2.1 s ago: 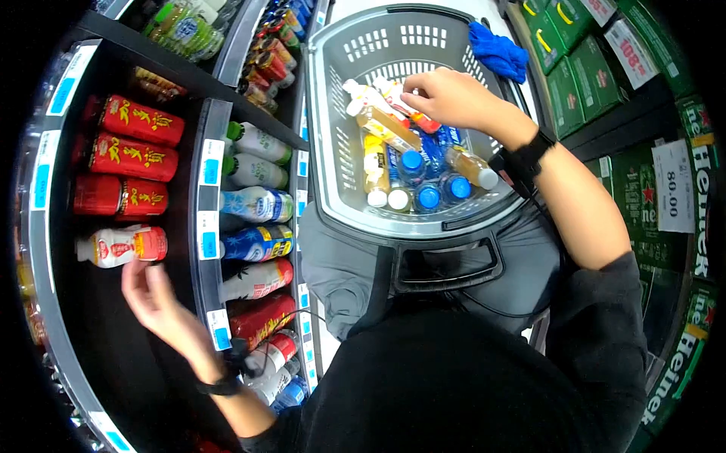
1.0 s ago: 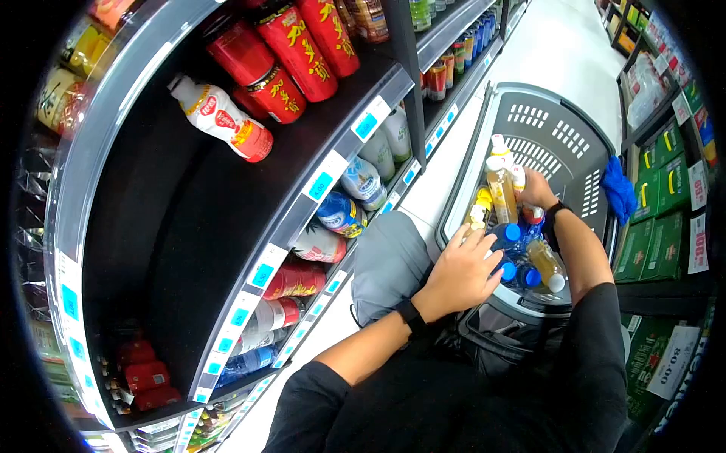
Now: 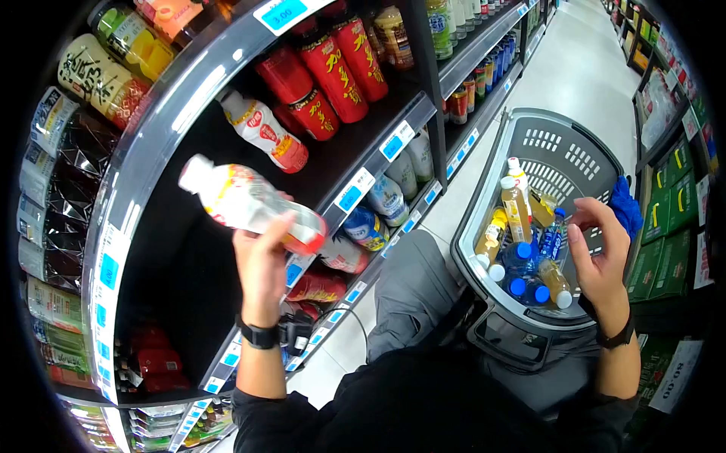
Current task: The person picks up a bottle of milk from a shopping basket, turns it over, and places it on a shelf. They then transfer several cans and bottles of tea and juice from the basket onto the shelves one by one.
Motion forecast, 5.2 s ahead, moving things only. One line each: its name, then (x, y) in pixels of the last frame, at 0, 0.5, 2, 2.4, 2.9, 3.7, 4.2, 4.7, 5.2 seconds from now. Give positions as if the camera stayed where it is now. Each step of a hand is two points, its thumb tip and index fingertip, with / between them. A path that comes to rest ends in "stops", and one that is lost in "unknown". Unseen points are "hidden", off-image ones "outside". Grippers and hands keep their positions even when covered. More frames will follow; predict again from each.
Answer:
white and red milk bottle: (254, 205) (231, 162) (226, 146) stops
white and red milk bottle: (518, 179) (518, 179) (520, 175) (564, 171) (451, 219) (240, 166) (246, 161) stops
left hand: (289, 214)/(275, 191) (248, 157)/(235, 150) (498, 282)/(499, 275) (505, 281)/(508, 249) (481, 251)/(448, 197) (252, 159)/(236, 152) (229, 147)/(193, 146) (190, 128)/(181, 117) (198, 120)/(189, 107)
right hand: (573, 225)/(578, 198) (566, 223)/(569, 211) (511, 174)/(518, 171) (562, 159)/(572, 150) (541, 250)/(552, 204) (555, 223)/(555, 216) (555, 222)/(554, 220) stops

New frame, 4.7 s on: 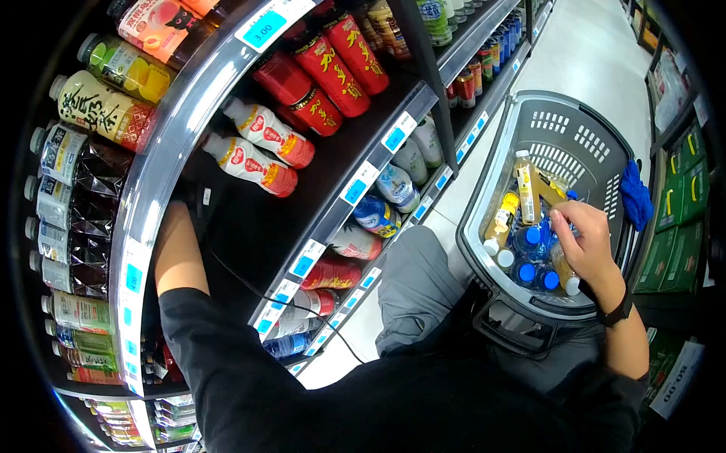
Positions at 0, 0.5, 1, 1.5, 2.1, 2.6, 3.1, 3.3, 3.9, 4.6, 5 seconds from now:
gray plastic shopping basket: (548, 206) (548, 206) (548, 206) (548, 206) (548, 206) (548, 206) (548, 206) (548, 206) (548, 206) (560, 219) (562, 219)
left hand: (199, 134)/(189, 124) (205, 126)/(195, 114) (210, 122)/(199, 108) (213, 122)/(201, 105) (192, 159)/(187, 150) (278, 195)/(254, 170) (260, 201)/(234, 188) (232, 231)/(288, 185) (309, 199)/(373, 163) (507, 258)/(511, 239) (512, 250)/(516, 232)
right hand: (555, 213)/(556, 214) (551, 215)/(553, 216) (549, 216)/(551, 217) (546, 214)/(547, 217) (550, 213)/(550, 214) (550, 210)/(551, 214) (550, 210)/(551, 213) (546, 210)/(548, 212) (549, 210)/(549, 212) (568, 291)/(573, 294) (567, 285)/(573, 288)

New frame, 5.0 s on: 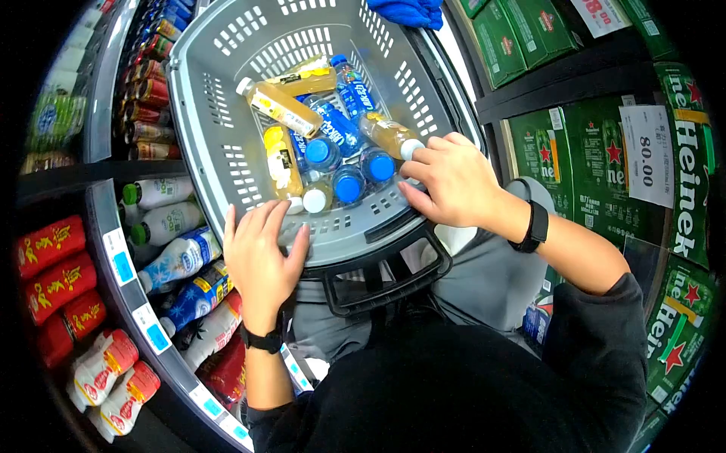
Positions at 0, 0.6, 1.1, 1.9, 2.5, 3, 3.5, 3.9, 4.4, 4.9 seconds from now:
amber juice bottle with white label: (392, 137) (392, 137) (392, 137) (401, 147) (409, 144) (398, 123) (363, 141) (321, 201) (153, 403) (186, 448)
gray plastic shopping basket: (327, 122) (320, 111) (326, 103) (325, 122) (323, 148) (327, 140) (323, 136) (329, 165) (324, 169) (324, 169)
left hand: (301, 226)/(286, 202) (305, 217)/(287, 199) (305, 216)/(288, 200) (328, 265)/(320, 248) (362, 296)/(344, 281) (366, 294)/(346, 283) (363, 293)/(344, 282) (319, 349)/(286, 341) (231, 452)/outside outside
right hand: (408, 188)/(420, 180) (407, 167)/(424, 160) (402, 164)/(422, 154) (429, 206)/(428, 185) (430, 165)/(428, 161) (419, 142)/(392, 146) (370, 169)/(349, 166) (353, 291)/(307, 285) unknown

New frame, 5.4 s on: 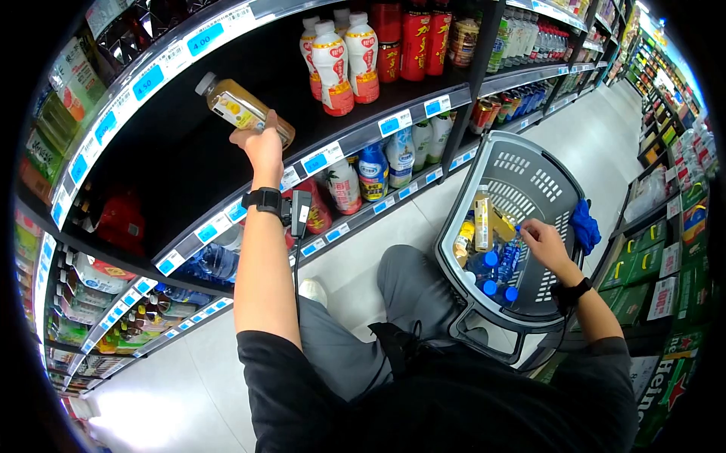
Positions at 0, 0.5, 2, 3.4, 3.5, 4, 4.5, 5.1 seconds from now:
amber juice bottle with white label: (244, 111) (256, 103) (262, 101) (255, 96) (256, 96) (254, 96) (252, 93) (254, 66)
juice bottle with yellow lemon label: (464, 240) (464, 240) (503, 197) (288, 93) stops
left hand: (272, 106)/(249, 118) (294, 114)/(255, 115) (288, 125)/(259, 113) (281, 123)/(243, 111) (281, 125)/(243, 113) (287, 121)/(242, 110) (297, 105)/(262, 102) (300, 91)/(274, 85)
right hand: (524, 230)/(525, 229) (518, 231)/(520, 231) (503, 203)/(515, 176) (263, 88)/(297, 50) (277, 98)/(300, 59) (309, 174)/(302, 148) (479, 217)/(479, 201) (502, 259)/(504, 246)

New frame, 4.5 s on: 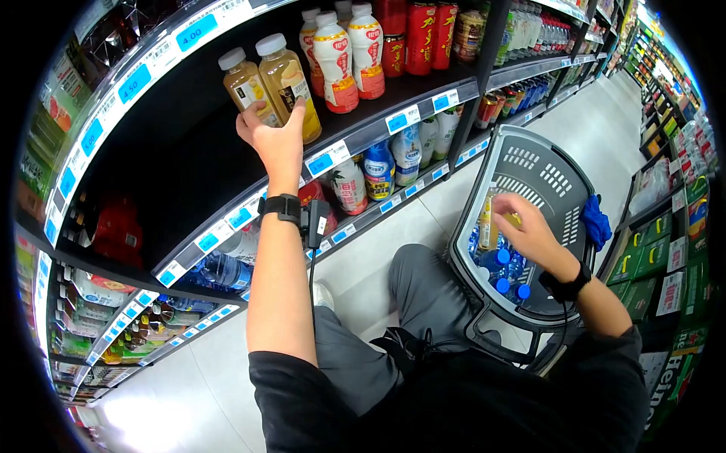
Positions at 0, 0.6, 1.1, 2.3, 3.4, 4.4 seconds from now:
amber juice bottle with white label: (250, 91) (251, 62) (274, 39) (289, 68) stops
juice bottle with yellow lemon label: (289, 88) (288, 90) (289, 90) (241, 113) (195, 136) (201, 141)
amber juice bottle with white label: (488, 224) (488, 224) (488, 224) (491, 220) (501, 135) (253, 106)
left hand: (300, 103)/(261, 100) (302, 87)/(273, 81) (307, 86)/(293, 79) (272, 118)/(245, 105) (222, 137)/(186, 142) (276, 96)/(253, 100)
right hand: (495, 218)/(495, 201) (517, 260)/(520, 247) (524, 255)/(526, 244) (482, 219)/(487, 199) (494, 158)/(494, 120) (461, 151)/(453, 149)

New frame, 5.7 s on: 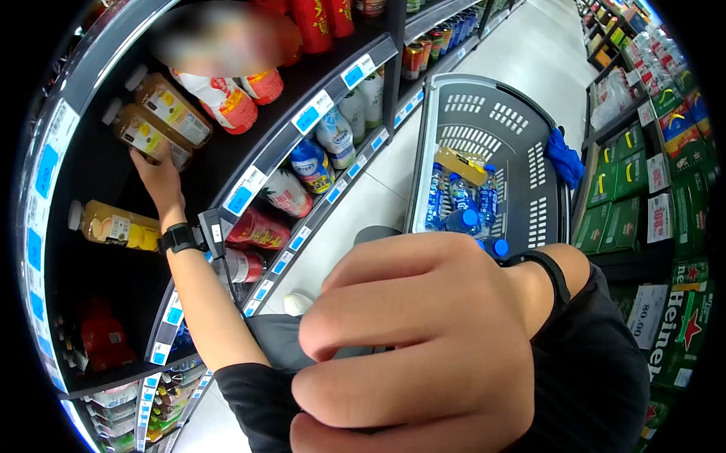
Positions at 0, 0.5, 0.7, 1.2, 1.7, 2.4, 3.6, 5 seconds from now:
juice bottle with yellow lemon label: (118, 226) (118, 226) (118, 226) (118, 226) (118, 226) (118, 226) (118, 226) (147, 181)
juice bottle with yellow lemon label: (462, 166) (462, 166) (462, 166) (462, 166) (455, 162) (464, 168) (161, 149) (169, 148)
left hand: (166, 136)/(142, 133) (166, 134)/(139, 135) (160, 140)/(130, 147) (129, 189)/(112, 162) (221, 272)/(216, 243) (250, 257)/(245, 240) (150, 253)/(147, 244) (171, 178)/(142, 178)
right hand: (301, 420)/(314, 406) (342, 371)/(361, 361) (356, 376)/(383, 365) (470, 317)/(460, 277) (462, 163)/(462, 154) (460, 176)/(453, 153) (158, 157)/(162, 119) (212, 176)/(174, 167)

